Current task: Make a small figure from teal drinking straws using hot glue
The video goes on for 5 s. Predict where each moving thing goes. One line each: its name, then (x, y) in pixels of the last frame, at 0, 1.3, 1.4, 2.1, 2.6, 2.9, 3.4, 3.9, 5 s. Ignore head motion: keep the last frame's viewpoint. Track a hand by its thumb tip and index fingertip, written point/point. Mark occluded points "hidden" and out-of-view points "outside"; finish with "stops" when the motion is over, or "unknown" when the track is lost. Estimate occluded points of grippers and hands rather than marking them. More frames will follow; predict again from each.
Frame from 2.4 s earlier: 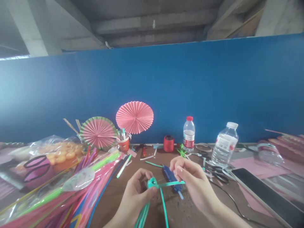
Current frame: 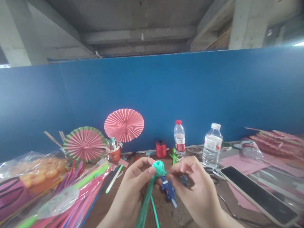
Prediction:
knotted teal straw figure: (159, 168) (161, 182) (160, 180) (162, 172) (162, 172) (161, 171) (155, 167) (154, 167) (159, 173)
left hand: (157, 166)/(155, 165) (160, 171)/(158, 175) (160, 167)/(157, 173) (155, 180)/(161, 170) (155, 179)/(160, 173) (153, 178)/(157, 170) (149, 174)/(153, 163) (150, 173)/(153, 165) (151, 178)/(160, 171)
right hand: (173, 174)/(183, 176) (165, 192)/(174, 171) (164, 187)/(172, 168) (166, 177)/(175, 162) (166, 181)/(173, 163) (167, 180)/(176, 159) (164, 181)/(171, 161) (168, 177)/(174, 157) (181, 166)/(185, 155)

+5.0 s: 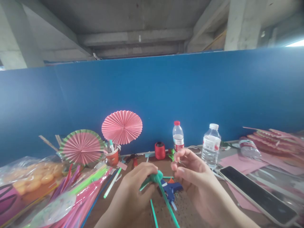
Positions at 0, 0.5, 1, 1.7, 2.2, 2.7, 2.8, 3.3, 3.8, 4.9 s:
knotted teal straw figure: (158, 177) (158, 182) (157, 182) (159, 185) (140, 168) (132, 162) (131, 161) (129, 191) (122, 198) (122, 198)
left hand: (150, 182)/(159, 174) (145, 187)/(158, 181) (150, 186)/(158, 183) (149, 190)/(158, 185) (134, 173)/(139, 166) unknown
right hand: (180, 169)/(183, 158) (175, 170)/(172, 172) (172, 187)/(175, 189) (172, 179)/(164, 173) (170, 171)/(165, 149) (163, 172)/(166, 170) (162, 173)/(166, 172) (169, 161)/(158, 166) (169, 165)/(156, 163) (168, 168)/(160, 179)

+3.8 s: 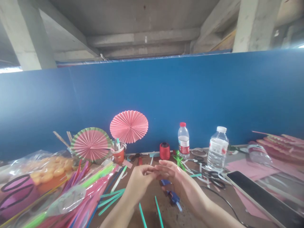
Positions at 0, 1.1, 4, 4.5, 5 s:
knotted teal straw figure: (129, 194) (129, 194) (129, 194) (130, 185) (126, 173)
right hand: (176, 165)/(163, 162) (175, 167)/(168, 177) outside outside/(155, 227) (225, 183)/(216, 178)

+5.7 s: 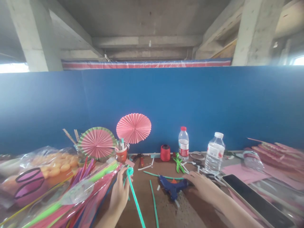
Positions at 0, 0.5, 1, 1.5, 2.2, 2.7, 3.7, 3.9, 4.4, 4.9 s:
knotted teal straw figure: (130, 172) (133, 174) (133, 173) (133, 174) (133, 173) (140, 169) (160, 161) (161, 161) (162, 161) (163, 164)
blue hot glue gun: (173, 187) (172, 186) (187, 163) (184, 168) (182, 171) (178, 172) hidden hidden hidden hidden
left hand: (128, 176)/(128, 169) (130, 178)/(130, 170) (130, 178)/(130, 170) (130, 178)/(130, 170) (132, 178)/(131, 171) (139, 175)/(137, 165) (152, 168)/(157, 157) (159, 166)/(159, 158) (165, 161)/(162, 157) (166, 165)/(163, 159)
right hand: (195, 189)/(183, 177) (190, 187)/(176, 174) (190, 173)/(189, 176) (187, 178)/(185, 181) (184, 182)/(183, 183) (184, 183)/(181, 172) (167, 168)/(164, 167) (170, 168)/(165, 168) (173, 170)/(165, 170) (169, 168)/(167, 166)

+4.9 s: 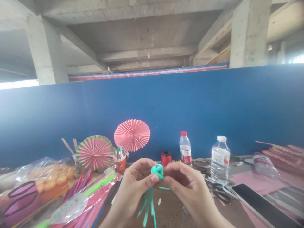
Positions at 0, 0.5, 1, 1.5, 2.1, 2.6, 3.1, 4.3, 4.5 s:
knotted teal straw figure: (157, 173) (159, 175) (158, 173) (160, 176) (160, 176) (160, 179) (162, 181) stops
left hand: (159, 175)/(157, 167) (164, 178)/(158, 169) (152, 180)/(158, 173) (153, 181)/(162, 174) (156, 180)/(161, 174) (158, 185)/(157, 177) (162, 187)/(163, 177) (162, 179)/(161, 172) (163, 180)/(162, 167)
right hand: (164, 178)/(163, 175) (167, 178)/(162, 187) (162, 178)/(159, 179) (163, 177)/(163, 180) (168, 173)/(167, 174) (167, 179)/(167, 178) (171, 182)/(171, 181) (169, 178)/(168, 179) (167, 179)/(170, 180)

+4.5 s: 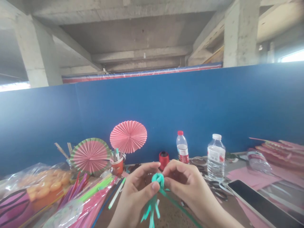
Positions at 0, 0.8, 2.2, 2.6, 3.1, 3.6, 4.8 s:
knotted teal straw figure: (158, 182) (162, 191) (159, 186) (157, 187) (159, 186) (157, 181) (157, 183)
left hand: (158, 182)/(157, 168) (166, 195)/(163, 185) (154, 188)/(162, 185) (161, 189)/(161, 184) (163, 190)/(162, 183) (160, 187)/(160, 180) (161, 189)/(159, 186)
right hand: (162, 181)/(165, 181) (173, 191)/(173, 190) (165, 183)/(166, 186) (166, 185)/(163, 184) (167, 183)/(164, 185) (168, 180)/(164, 189) (165, 180)/(162, 186)

